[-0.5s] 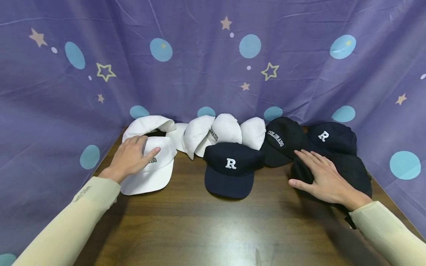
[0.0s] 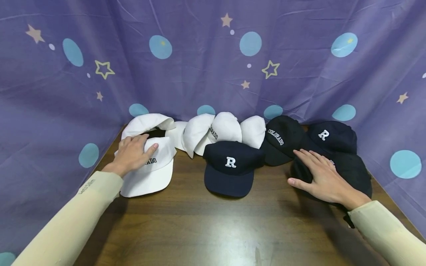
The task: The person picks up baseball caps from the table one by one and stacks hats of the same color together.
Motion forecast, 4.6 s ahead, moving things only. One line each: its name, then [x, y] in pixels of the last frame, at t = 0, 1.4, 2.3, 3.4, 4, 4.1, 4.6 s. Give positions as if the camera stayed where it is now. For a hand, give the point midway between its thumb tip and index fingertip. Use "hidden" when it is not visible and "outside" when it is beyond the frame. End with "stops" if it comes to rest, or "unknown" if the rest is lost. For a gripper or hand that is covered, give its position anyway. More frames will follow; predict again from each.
white Colorado cap: [147, 166] [149, 173] [160, 191] [162, 202] stops
left hand: [148, 138] [143, 146] [162, 154] [167, 165] [167, 154] [169, 153] [177, 153]
right hand: [286, 166] [285, 166] [283, 167] [281, 167] [280, 167] [279, 166] [274, 164]

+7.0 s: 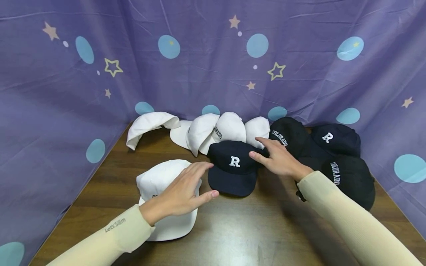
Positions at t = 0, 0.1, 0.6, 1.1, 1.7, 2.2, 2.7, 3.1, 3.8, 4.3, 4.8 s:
navy cap with white R: [235, 167] [235, 167] [235, 167] [236, 169] [238, 173] [246, 178] [246, 190] [245, 196] stops
right hand: [249, 145] [248, 145] [243, 147] [246, 152] [245, 155] [250, 158] [250, 167] [248, 174] [248, 173] [249, 165] [255, 159]

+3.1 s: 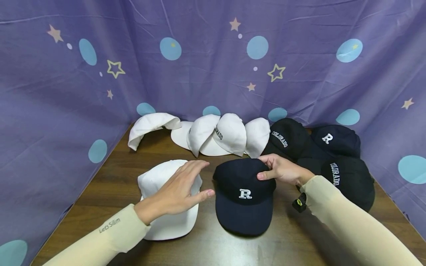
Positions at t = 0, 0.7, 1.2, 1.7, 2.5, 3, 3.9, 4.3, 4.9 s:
right hand: [248, 174] [248, 173] [249, 165] [255, 160] [275, 155] [293, 153] [317, 156] [326, 158] [343, 163]

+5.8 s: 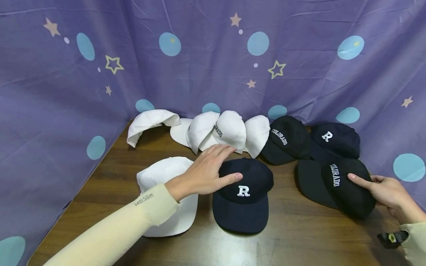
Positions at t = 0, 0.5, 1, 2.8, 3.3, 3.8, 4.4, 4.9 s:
black Colorado cap: [334, 183] [333, 184] hidden hidden [319, 199] stops
left hand: [234, 162] [238, 158] [241, 156] [238, 159] [236, 159] [234, 159] [228, 158] [217, 150]

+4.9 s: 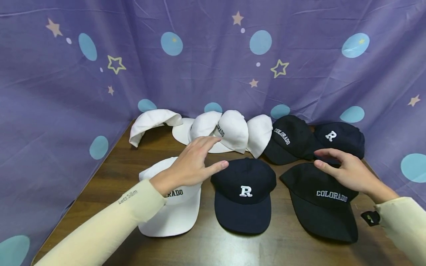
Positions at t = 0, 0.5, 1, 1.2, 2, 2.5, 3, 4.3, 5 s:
white Colorado cap: [153, 120] [153, 120] [153, 120] [153, 120] [153, 120] [156, 120] [163, 125] [168, 136] [168, 137]
left hand: [219, 150] [199, 137] [180, 125] [174, 122] [150, 119] [141, 125] [159, 129] [171, 129] [170, 127]
right hand: [311, 158] [307, 159] [306, 161] [305, 162] stops

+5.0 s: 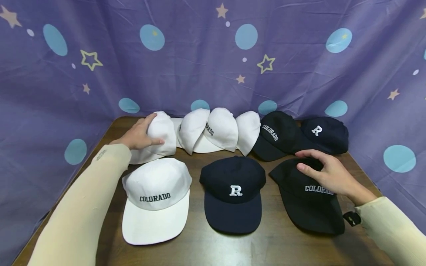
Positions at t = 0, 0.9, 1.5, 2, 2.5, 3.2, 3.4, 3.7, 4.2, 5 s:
white Colorado cap: [152, 138] [143, 134] [140, 126] [138, 131] [139, 145] [146, 168] [150, 175] [153, 184] [154, 194] [156, 200]
left hand: [155, 127] [140, 116] [132, 111] [126, 115] [131, 127] [142, 148] [146, 152] [152, 160] [158, 172] [162, 180]

